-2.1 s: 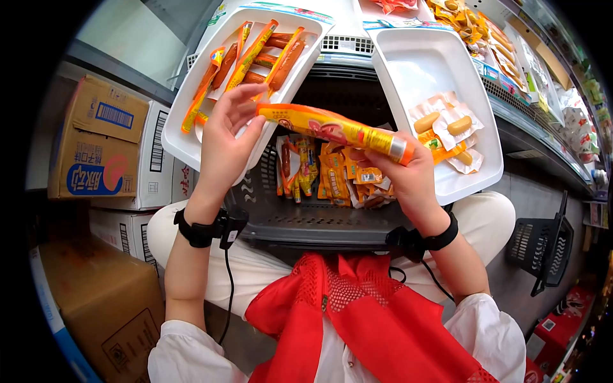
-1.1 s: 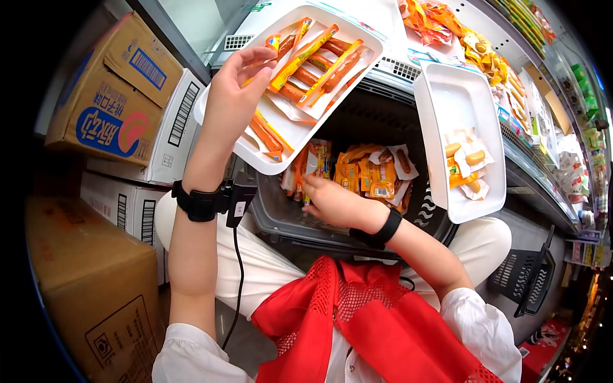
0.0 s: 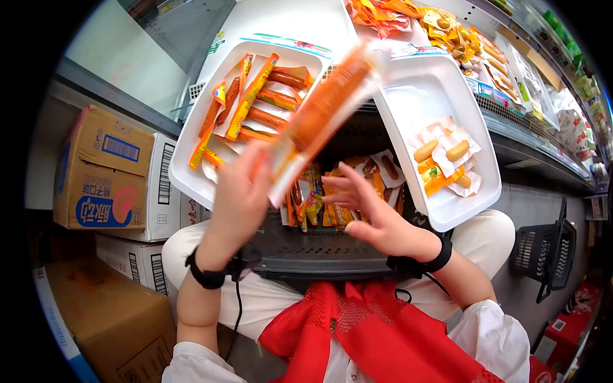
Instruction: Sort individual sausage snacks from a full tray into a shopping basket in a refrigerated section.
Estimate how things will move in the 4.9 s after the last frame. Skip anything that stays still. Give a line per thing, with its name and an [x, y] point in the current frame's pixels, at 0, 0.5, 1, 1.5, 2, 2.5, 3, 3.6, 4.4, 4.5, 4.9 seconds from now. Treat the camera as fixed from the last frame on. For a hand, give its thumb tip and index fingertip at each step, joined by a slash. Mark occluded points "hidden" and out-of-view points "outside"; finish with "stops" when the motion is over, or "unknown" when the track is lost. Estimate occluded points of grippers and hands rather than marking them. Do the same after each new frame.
yellow-orange wrapped sausage snack: [323, 117] [351, 195] [329, 226] [344, 206] [292, 203] [294, 202] [294, 202] hidden hidden hidden hidden
yellow-orange wrapped sausage snack: [214, 162] [214, 162] [214, 162] [214, 162] [214, 162] [238, 184] [243, 132] [312, 190] [336, 196] [343, 193] [337, 214]
left hand: [259, 147]/[264, 148] [323, 221]/[326, 239] [314, 194]/[326, 202] [234, 153]/[252, 139] [199, 142]/[219, 129] [232, 183]/[241, 175] [236, 144]/[241, 128] [293, 173]/[291, 153] [314, 183]/[319, 172] [311, 181]/[315, 167] [237, 148]/[247, 123]
right hand: [344, 228]/[342, 174] [361, 190]/[344, 188] [340, 224]/[325, 227] [352, 207]/[343, 209] [293, 217]/[292, 207] [342, 225]/[338, 214] [345, 219]/[338, 207] [341, 217]/[332, 190] [357, 198]/[340, 207] [357, 200]/[344, 204] [333, 218]/[333, 218]

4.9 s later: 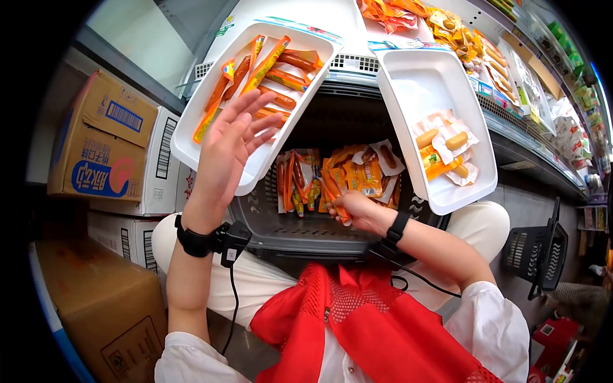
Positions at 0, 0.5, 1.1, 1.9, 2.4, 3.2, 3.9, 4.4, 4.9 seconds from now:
yellow-orange wrapped sausage snack: [334, 194] [296, 181] [296, 181] [296, 181] [296, 181] [296, 181] [296, 181] [296, 181] hidden
yellow-orange wrapped sausage snack: [215, 99] [215, 99] [224, 79] [322, 135] [343, 192] [326, 175] [327, 188] [334, 192] [277, 185]
left hand: [247, 110]/[257, 89] [224, 110]/[231, 95] [228, 100]/[223, 93] [297, 153]/[296, 147] [326, 177]/[326, 152] [313, 129]/[322, 138] [308, 133]/[319, 141] [198, 74]/[235, 58] [228, 80]/[235, 72]
right hand: [330, 198]/[330, 198] [311, 192]/[308, 190] [332, 210]/[324, 202] [331, 190]/[319, 161] [348, 173]/[329, 186] [340, 204]/[330, 203] [341, 203]/[327, 218] [340, 204]/[342, 204] [299, 219]/[299, 210]

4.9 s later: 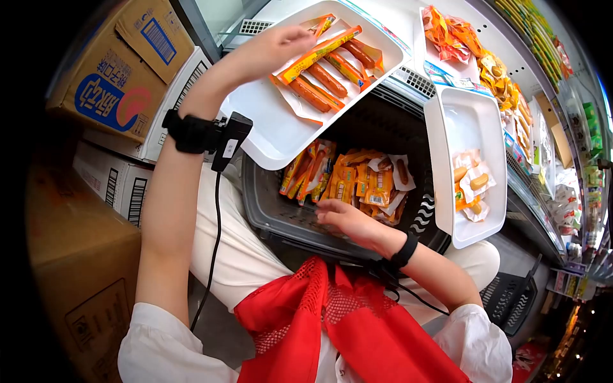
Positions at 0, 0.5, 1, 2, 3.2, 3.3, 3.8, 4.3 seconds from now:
yellow-orange wrapped sausage snack: [319, 54] [322, 49] [374, 39] [386, 186] [388, 197] [377, 194] [321, 169] [321, 169]
yellow-orange wrapped sausage snack: [314, 30] [314, 30] [314, 30] [314, 30] [314, 30] [314, 30] [296, 45] [295, 52]
left hand: [309, 43]/[312, 39] [305, 80]/[296, 68] [363, 75]/[361, 80] [383, 181]/[378, 171] [367, 294]/[385, 286] [375, 263]/[392, 254] [295, 54]/[292, 41] [288, 74]/[289, 44]
right hand: [321, 212]/[318, 203] [355, 215]/[341, 213] [385, 201]/[374, 183] [399, 190]/[381, 190] [399, 180]/[392, 173] [376, 184]/[370, 179] [318, 162]/[317, 163] [367, 192]/[353, 193]

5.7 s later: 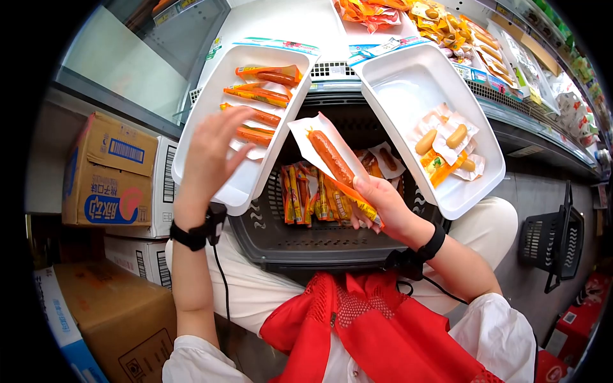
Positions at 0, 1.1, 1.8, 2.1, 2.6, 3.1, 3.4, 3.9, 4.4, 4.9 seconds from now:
yellow-orange wrapped sausage snack: [335, 165] [309, 219] stops
yellow-orange wrapped sausage snack: [255, 136] [246, 136] [313, 144] [341, 176] [357, 178] [328, 192] [336, 189] [341, 191] [322, 190] [303, 176]
left hand: [259, 149]/[264, 120] [214, 140]/[215, 137] [270, 138]/[273, 137] [314, 167]/[324, 174] [342, 188]/[348, 199] [331, 184]/[331, 174] [323, 175]/[334, 173] [320, 188]/[330, 184] [249, 124]/[259, 126] [242, 127]/[252, 103]
right hand: [351, 181]/[339, 193] [328, 215]/[333, 211] [330, 198]/[316, 178] [360, 169]/[343, 156] [354, 183]/[349, 156] [341, 203]/[340, 182] [348, 191]/[343, 166] [349, 189]/[342, 166] [339, 193]/[337, 174] [337, 209]/[331, 195]

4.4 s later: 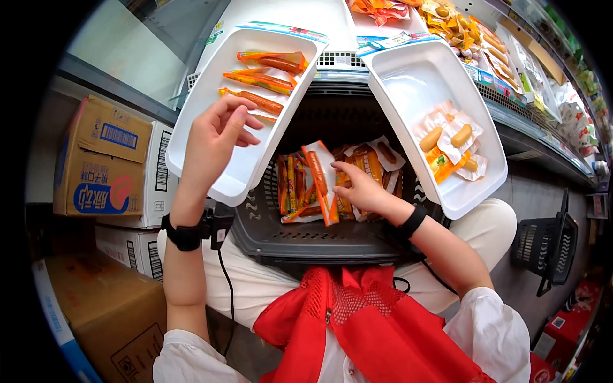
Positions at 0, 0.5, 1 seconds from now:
yellow-orange wrapped sausage snack: [321, 181] [302, 167] [302, 167]
yellow-orange wrapped sausage snack: [258, 101] [256, 105] [252, 121]
left hand: [250, 109]/[260, 111] [240, 113]/[252, 88] [237, 133]/[241, 107]
right hand: [339, 186]/[337, 166] [337, 202]/[331, 187] [333, 203]/[328, 189]

